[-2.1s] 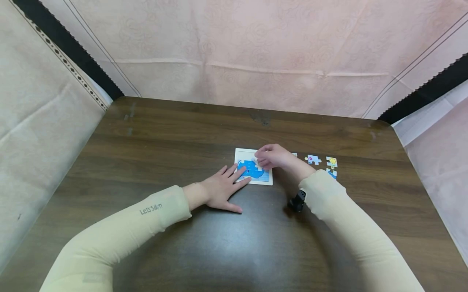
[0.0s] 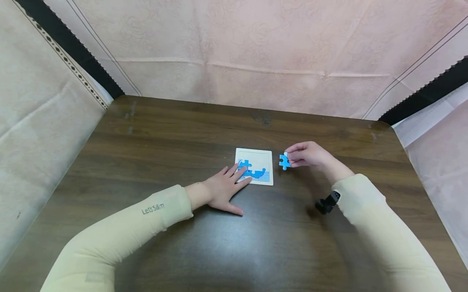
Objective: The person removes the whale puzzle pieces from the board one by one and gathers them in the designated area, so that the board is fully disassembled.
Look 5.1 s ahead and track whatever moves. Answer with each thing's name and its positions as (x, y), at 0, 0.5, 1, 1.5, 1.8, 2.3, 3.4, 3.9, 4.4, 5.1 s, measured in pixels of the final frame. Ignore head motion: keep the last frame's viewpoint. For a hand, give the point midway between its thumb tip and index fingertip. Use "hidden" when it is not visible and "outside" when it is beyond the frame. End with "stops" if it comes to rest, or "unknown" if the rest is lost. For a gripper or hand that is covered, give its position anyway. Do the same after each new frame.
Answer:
blue whale-back center puzzle piece: (284, 161) (300, 165) (312, 168) (315, 172) stops
right hand: (285, 155) (302, 159) (311, 162) (314, 166) (314, 167) (313, 168) (252, 157) (244, 158) stops

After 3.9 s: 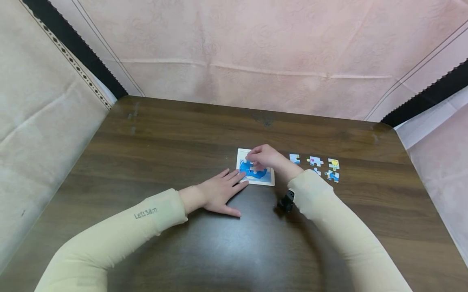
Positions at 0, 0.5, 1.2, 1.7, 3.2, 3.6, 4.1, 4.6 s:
blue whale-head edge puzzle piece: (246, 165) (245, 165) (246, 165) (248, 162) (298, 170) (298, 173) (294, 175) (294, 175)
right hand: (245, 158) (245, 160) (246, 161) (249, 156) (298, 166) (298, 169) (298, 168) (290, 165)

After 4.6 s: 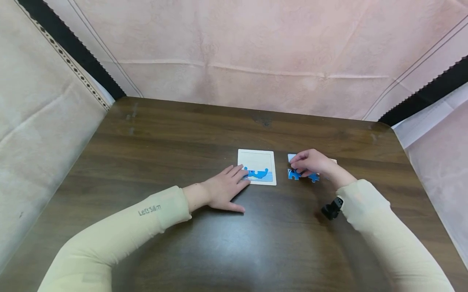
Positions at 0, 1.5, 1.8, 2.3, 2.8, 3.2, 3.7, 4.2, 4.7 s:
blue whale-tail corner puzzle piece: (267, 176) (267, 175) (267, 175) (271, 174) (290, 172) (306, 175) (318, 182) (328, 188) (332, 191)
right hand: (288, 165) (262, 165) (262, 166) (266, 166) (286, 165) (303, 169) (317, 177) (325, 183) (330, 185)

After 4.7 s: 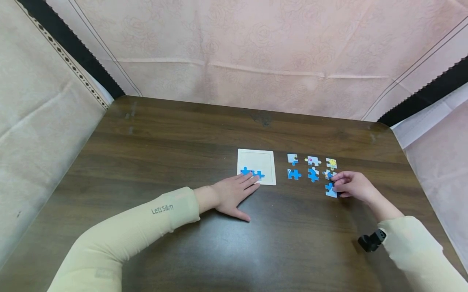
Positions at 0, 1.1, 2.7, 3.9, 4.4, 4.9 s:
blue whale-belly edge puzzle piece: (257, 174) (257, 174) (256, 174) (270, 173) (287, 172) (302, 179)
right hand: (330, 185) (276, 166) (258, 166) (270, 169) (288, 169) (302, 176)

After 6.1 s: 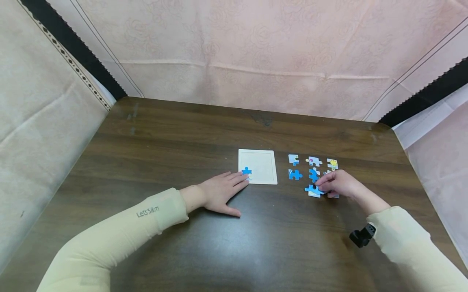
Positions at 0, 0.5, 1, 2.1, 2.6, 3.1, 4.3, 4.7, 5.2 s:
blue whale-chin corner puzzle piece: (247, 173) (247, 173) (247, 173) (248, 173) (247, 174) (248, 172) (279, 171) (292, 175) (298, 182)
right hand: (315, 188) (312, 182) (285, 173) (249, 168) (247, 167) (247, 164) (278, 166) (290, 169) (297, 176)

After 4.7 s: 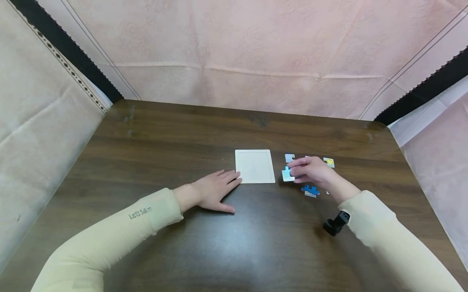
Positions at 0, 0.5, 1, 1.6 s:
blue whale-chin corner puzzle piece: (288, 174) (294, 182) (292, 188) (291, 190)
right hand: (286, 169) (293, 176) (292, 184) (291, 185)

